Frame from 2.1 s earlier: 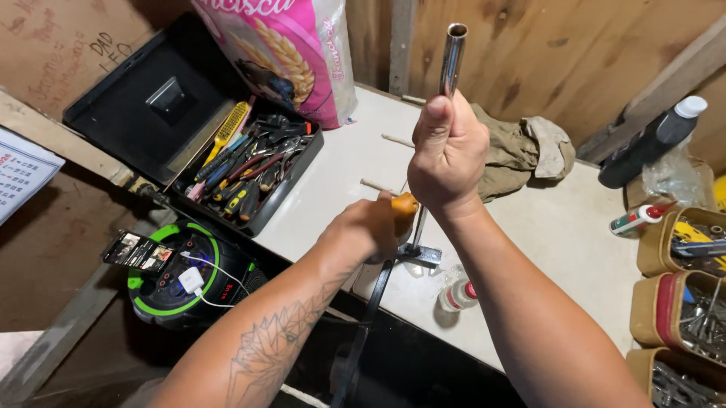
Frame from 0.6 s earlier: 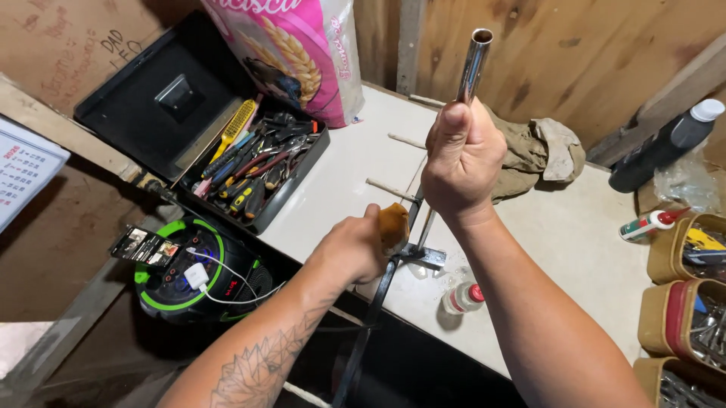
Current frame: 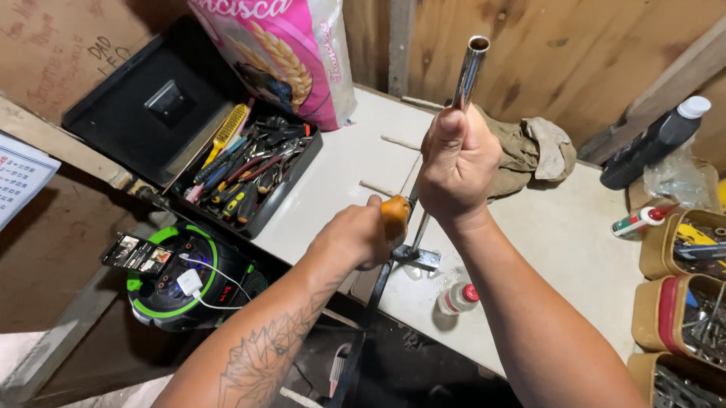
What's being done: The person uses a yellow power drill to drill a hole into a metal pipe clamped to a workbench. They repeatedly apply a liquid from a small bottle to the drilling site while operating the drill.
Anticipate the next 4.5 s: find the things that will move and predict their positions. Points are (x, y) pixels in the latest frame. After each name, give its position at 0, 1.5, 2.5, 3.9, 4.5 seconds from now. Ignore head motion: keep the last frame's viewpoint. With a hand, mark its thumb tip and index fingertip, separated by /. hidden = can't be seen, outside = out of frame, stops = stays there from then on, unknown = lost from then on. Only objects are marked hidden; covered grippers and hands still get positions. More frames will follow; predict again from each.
yellow power drill: (394, 216) (400, 211) (395, 219) (400, 219) (378, 215)
chrome metal pipe: (453, 130) (452, 129) (409, 122) (586, 196) (475, 137)
small clear bottle with red cap: (457, 298) (457, 298) (457, 298) (426, 265) (409, 261)
left hand: (378, 249)/(373, 217) (384, 238)/(377, 203) (371, 253)/(378, 223) (383, 251)/(380, 219) (361, 242)/(364, 210)
right hand: (460, 108)/(431, 154) (455, 108)/(426, 154) (468, 306)/(500, 261) (430, 288)/(438, 250) (430, 288)/(431, 254)

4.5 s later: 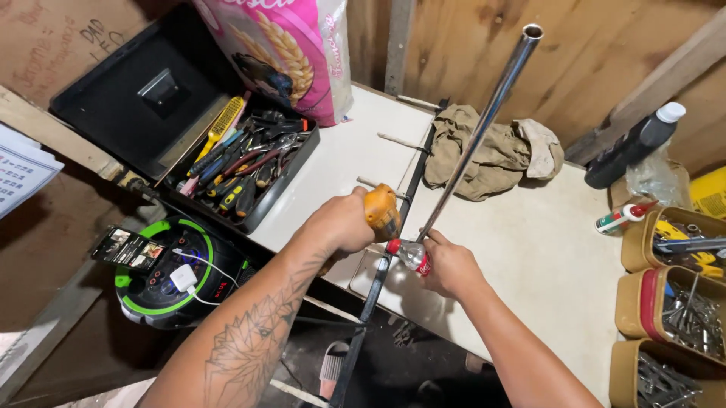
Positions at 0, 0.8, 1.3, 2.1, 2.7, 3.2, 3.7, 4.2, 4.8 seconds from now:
yellow power drill: (381, 211) (385, 205) (394, 214) (391, 210) (390, 213) (395, 207) (400, 202) stops
chrome metal pipe: (476, 136) (545, 159) (557, 202) (569, 170) (492, 142) (463, 166) (432, 135) (444, 139) (444, 139)
small clear bottle with red cap: (412, 256) (437, 250) (445, 271) (439, 253) (427, 251) (422, 249) (420, 255) (439, 257) (449, 248)
left hand: (366, 237)/(366, 206) (371, 229)/(367, 199) (373, 239)/(374, 203) (371, 238)/(372, 205) (374, 238)/(373, 206) (378, 234)/(376, 204) (380, 230)/(380, 201) (383, 229)/(382, 200) (386, 232)/(384, 200)
right hand: (426, 284)/(426, 251) (438, 276)/(434, 231) (437, 295)/(442, 258) (447, 281)/(440, 235) (434, 279)/(430, 232) (427, 275)/(423, 231) (424, 280)/(415, 237) (450, 276)/(442, 247) (445, 249)/(436, 236)

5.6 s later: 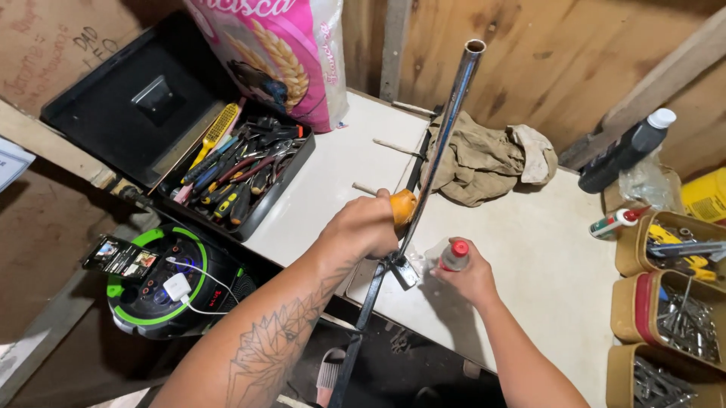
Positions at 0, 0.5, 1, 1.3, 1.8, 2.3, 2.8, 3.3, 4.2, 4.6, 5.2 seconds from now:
chrome metal pipe: (440, 145) (440, 145) (452, 149) (449, 141) (467, 129) (451, 132) (455, 128) (467, 128) (464, 130) (460, 130) (455, 132)
left hand: (382, 242)/(380, 209) (382, 240)/(378, 208) (389, 241)/(376, 211) (386, 237)/(374, 208) (396, 234)/(376, 202) (398, 235)/(390, 215) (394, 234)/(380, 205) (398, 227)/(381, 203) (402, 219)/(389, 199) (389, 237)/(380, 205) (385, 244)/(375, 209)
right hand: (433, 275)/(449, 241) (473, 276)/(512, 236) (458, 134)/(447, 104) (457, 118)/(439, 109) (478, 108)/(456, 110) (455, 113)/(440, 131) (454, 118)/(438, 139) (467, 120)/(448, 146) (468, 120)/(442, 153) (464, 120)/(441, 153) (461, 122)/(436, 156)

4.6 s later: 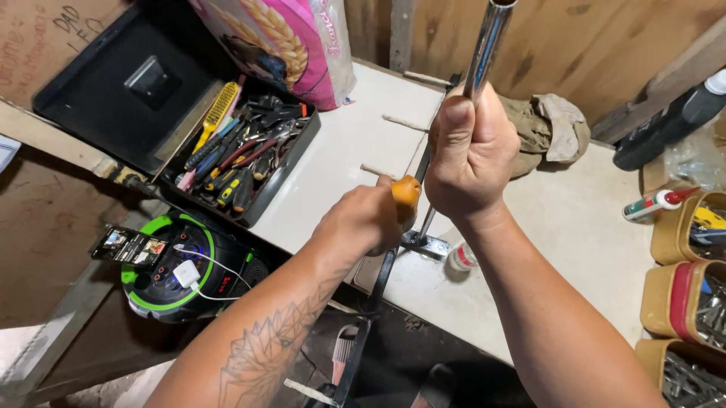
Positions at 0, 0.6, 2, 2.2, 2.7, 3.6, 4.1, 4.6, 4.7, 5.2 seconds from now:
yellow power drill: (405, 196) (403, 200) (401, 207) (401, 209) (410, 197) (418, 189) (409, 196) (408, 204) stops
left hand: (390, 229)/(382, 192) (387, 235)/(378, 195) (379, 247)/(376, 199) (379, 254)/(376, 200) (389, 233)/(384, 187) (402, 215)/(394, 181) (392, 228)/(384, 188) (390, 247)/(381, 200) stops

